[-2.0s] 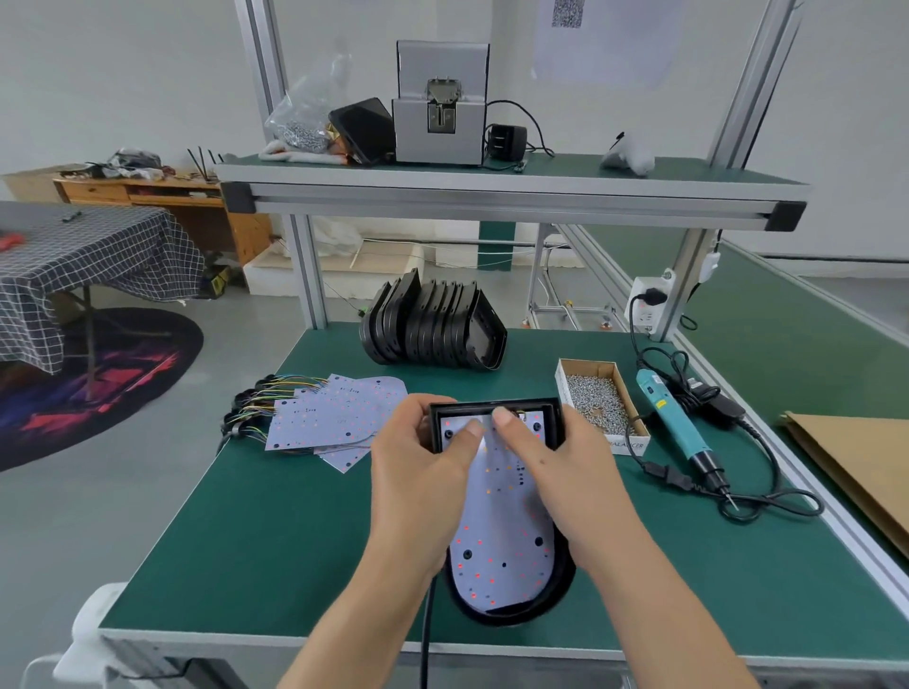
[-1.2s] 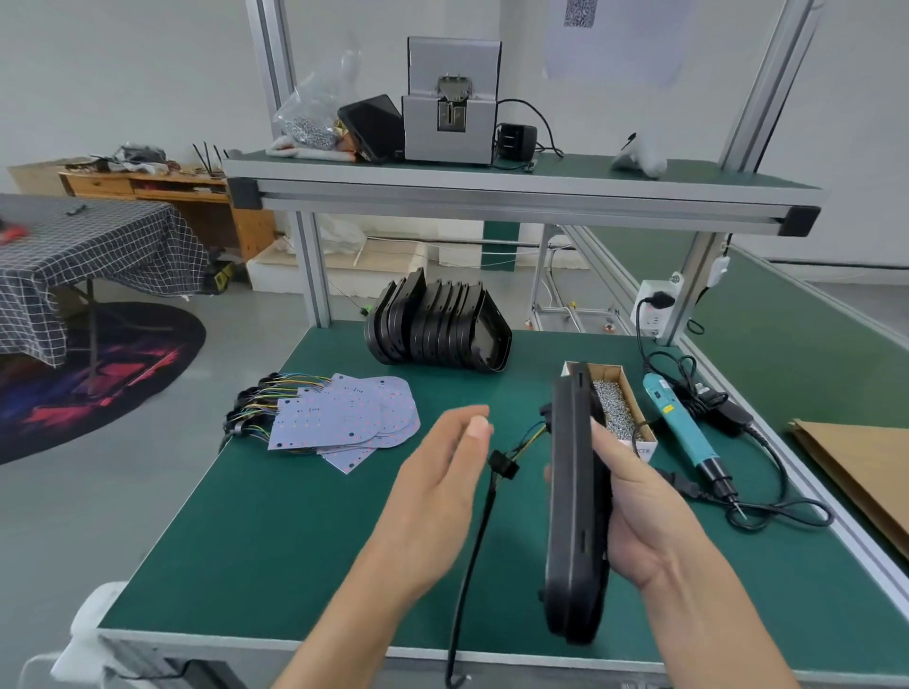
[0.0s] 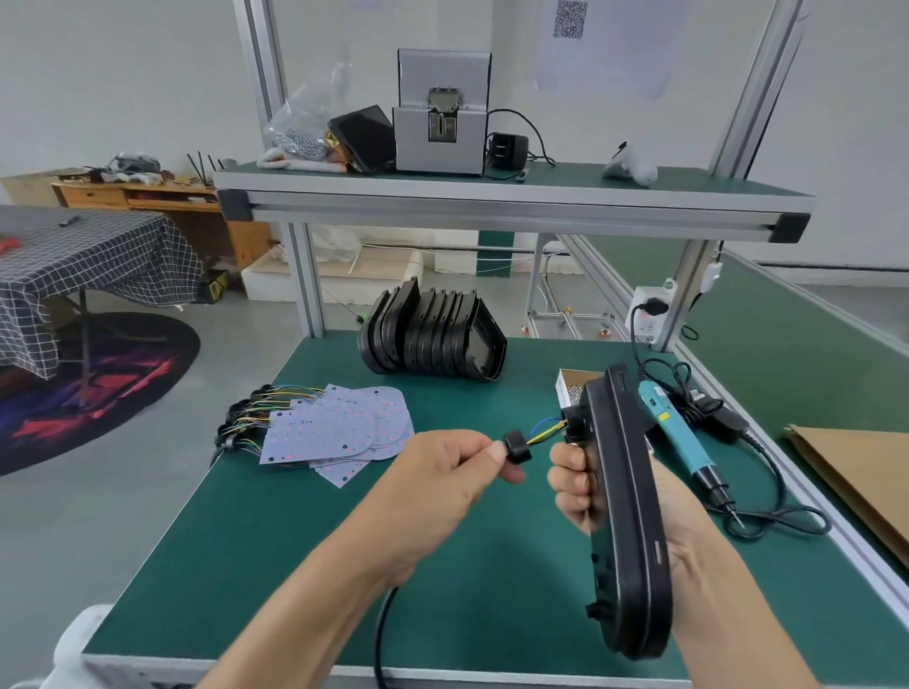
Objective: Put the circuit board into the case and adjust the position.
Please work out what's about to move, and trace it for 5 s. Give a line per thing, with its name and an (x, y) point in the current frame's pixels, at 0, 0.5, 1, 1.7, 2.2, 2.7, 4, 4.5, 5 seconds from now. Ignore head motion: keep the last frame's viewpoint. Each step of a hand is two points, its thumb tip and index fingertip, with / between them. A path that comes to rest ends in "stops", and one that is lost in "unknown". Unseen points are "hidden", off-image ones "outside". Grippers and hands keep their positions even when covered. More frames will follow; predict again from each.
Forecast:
black plastic case: hidden (578, 530) (559, 513) (544, 523) (538, 527) (526, 526) (532, 508) (524, 479) (529, 471)
left hand: (494, 442)/(516, 480) (537, 411)/(517, 446) (540, 418)/(521, 449) (521, 412)/(506, 456) (523, 408)/(512, 452) (529, 416)/(517, 459) (516, 411)/(503, 457) (494, 364)/(490, 406) (438, 356)/(448, 391)

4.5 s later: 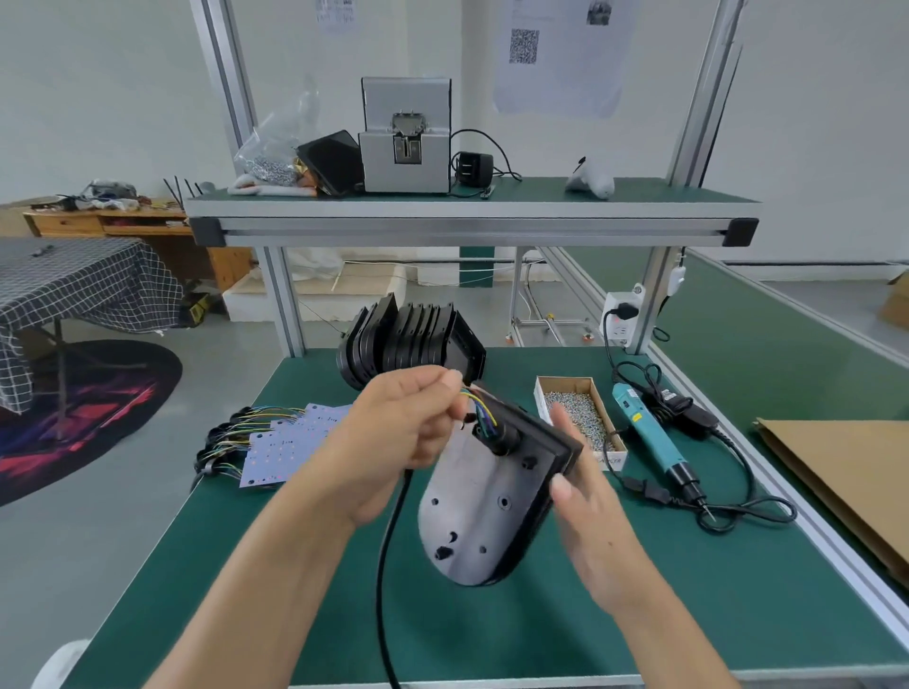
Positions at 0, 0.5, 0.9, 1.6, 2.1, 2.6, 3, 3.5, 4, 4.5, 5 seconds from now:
black plastic case: (494, 486) (496, 478) (511, 492) (510, 495) (502, 492) (492, 476) (483, 471) (484, 464) (494, 462) (474, 474) (460, 492)
left hand: (459, 377)/(455, 418) (405, 371)/(414, 405) (467, 432)/(469, 402) (459, 432)/(464, 409) (459, 422)/(462, 393) (445, 417)/(453, 383) (437, 412)/(449, 376) (444, 421)/(453, 384) (439, 429)/(452, 397) (441, 428)/(452, 385) (419, 430)/(432, 385)
right hand: (533, 482)/(549, 414) (520, 451)/(457, 441) (514, 423)/(467, 418) (511, 422)/(473, 394) (513, 417)/(492, 370) (492, 442)/(502, 350) (476, 462)/(499, 348) (484, 458)/(507, 347) (458, 480)/(513, 357) (454, 491)/(490, 362) (442, 474)/(472, 362)

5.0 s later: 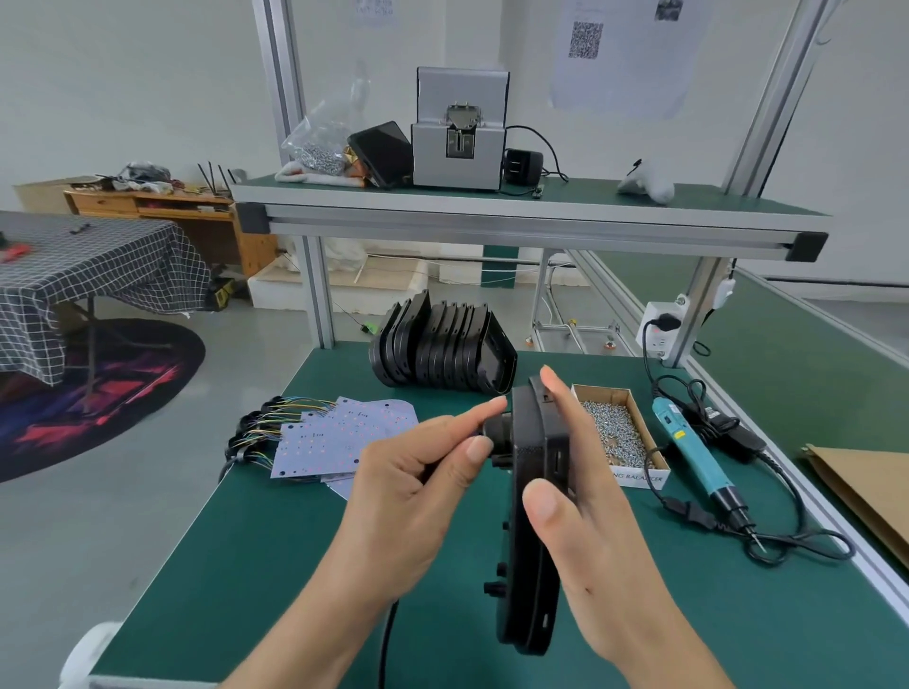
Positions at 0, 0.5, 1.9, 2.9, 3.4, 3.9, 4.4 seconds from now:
black plastic case: (533, 511) (531, 521) (531, 566) (523, 529) (508, 549) (520, 553) (516, 566)
white LED circuit board with cable: hidden hidden hidden (520, 528) (508, 553) (519, 556) (514, 569)
left hand: (479, 438)/(496, 392) (493, 434)/(512, 384) (508, 458)/(514, 412) (466, 474)/(492, 467) (496, 469)/(498, 494) (515, 474)/(504, 497) (505, 488)/(494, 527)
right hand: (521, 492)/(543, 371) (542, 519)/(552, 371) (573, 479)/(487, 452) (548, 431)/(538, 446) (529, 455)/(522, 464) (550, 464)/(540, 470) (551, 479)/(538, 489)

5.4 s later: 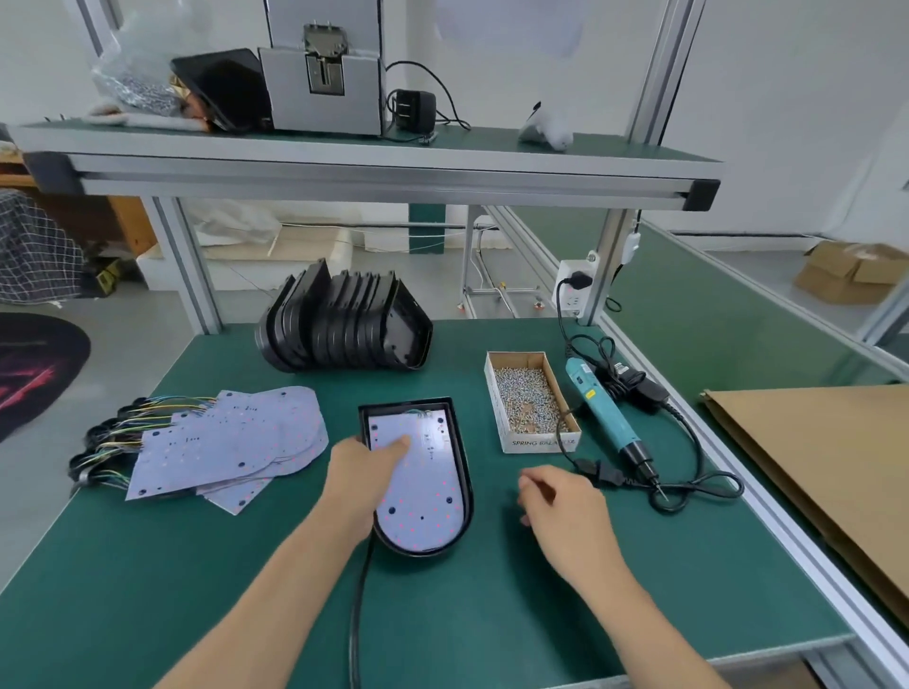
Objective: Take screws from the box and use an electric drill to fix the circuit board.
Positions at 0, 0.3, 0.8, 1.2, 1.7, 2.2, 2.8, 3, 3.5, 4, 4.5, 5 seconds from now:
black plastic case: (416, 476) (425, 478) (425, 478) (424, 478) (421, 482) (421, 490) (420, 498) stops
white LED circuit board with cable: (416, 480) (425, 482) (425, 481) (424, 480) (421, 484) (421, 493) (417, 501) stops
small silver screw: hidden hidden hidden hidden hidden (466, 412) (440, 424) (435, 432) (444, 431) stops
left hand: (406, 440)/(398, 462) (414, 441)/(403, 466) (413, 443)/(411, 455) (408, 440)/(409, 447) (405, 443)/(406, 446) (407, 449)/(410, 456) (404, 450)/(401, 465) stops
right hand: (524, 484)/(510, 491) (542, 403)/(530, 412) (539, 405)/(530, 405) (540, 407)/(531, 406) (526, 400)/(535, 409) (469, 410)/(471, 420) (452, 426)/(455, 431) (448, 433)/(451, 439) (455, 430)/(456, 435) stops

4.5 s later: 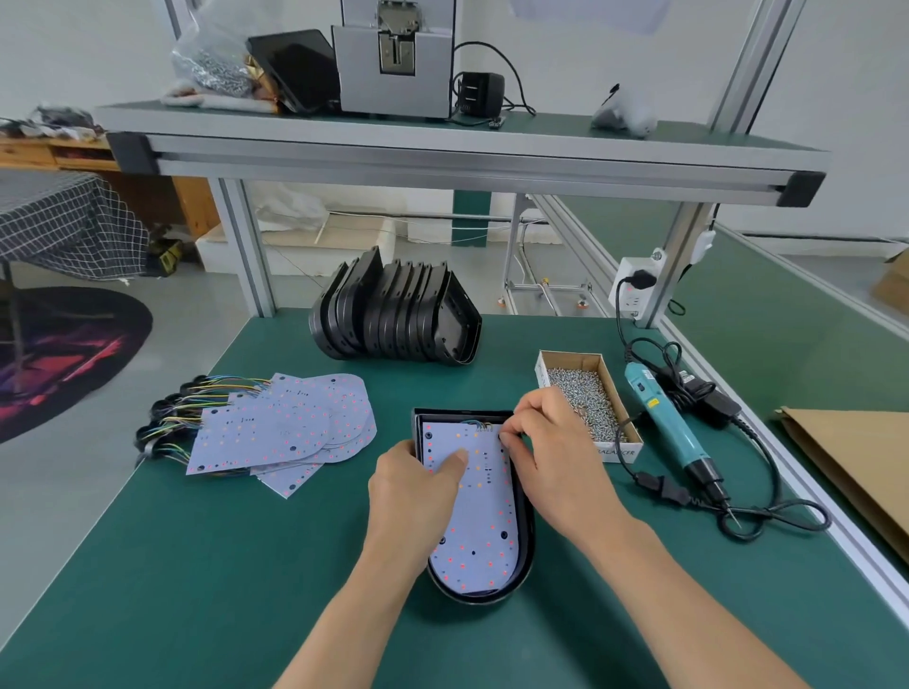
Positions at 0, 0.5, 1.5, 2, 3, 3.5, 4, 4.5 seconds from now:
black plastic case: (474, 504) (473, 503) (468, 498) (472, 479) (480, 473) stops
white LED circuit board with cable: (472, 507) (470, 506) (467, 501) (471, 481) (481, 465) stops
teal electric screwdriver: (673, 428) (673, 428) (673, 428) (673, 428) (673, 428) (682, 409) (652, 417) (653, 392)
left hand: (460, 451)/(453, 464) (457, 452)/(450, 466) (458, 459)/(426, 466) (472, 434)/(448, 448) (527, 479)/(538, 493) (527, 468)/(536, 480) (517, 460)/(538, 484) (514, 505)/(541, 527)
right hand: (512, 433)/(514, 439) (509, 435)/(511, 442) (603, 413)/(599, 437) (574, 438)/(572, 445) (606, 415)/(606, 457) (667, 421)/(671, 425) (678, 371)/(593, 373) (652, 347)/(613, 347)

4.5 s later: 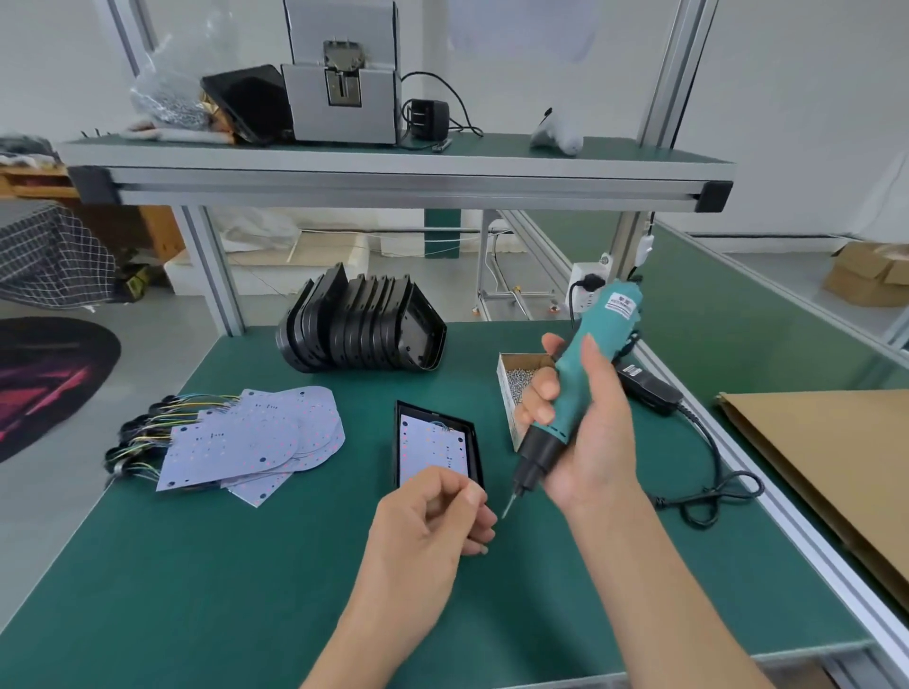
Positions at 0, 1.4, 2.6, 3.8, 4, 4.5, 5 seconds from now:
teal electric screwdriver: (579, 381) (601, 385) (597, 395) (550, 349) stops
small silver screw: hidden (488, 493) (471, 460) (463, 427) stops
left hand: (465, 491)/(486, 508) (478, 497)/(496, 519) (448, 439)/(474, 465) (413, 471)/(401, 479) (414, 469)/(403, 476) (413, 467)/(412, 466) (412, 467)/(408, 473)
right hand: (575, 341)/(543, 343) (583, 351)/(571, 344) (577, 359)/(580, 365) (516, 337)/(518, 341) stops

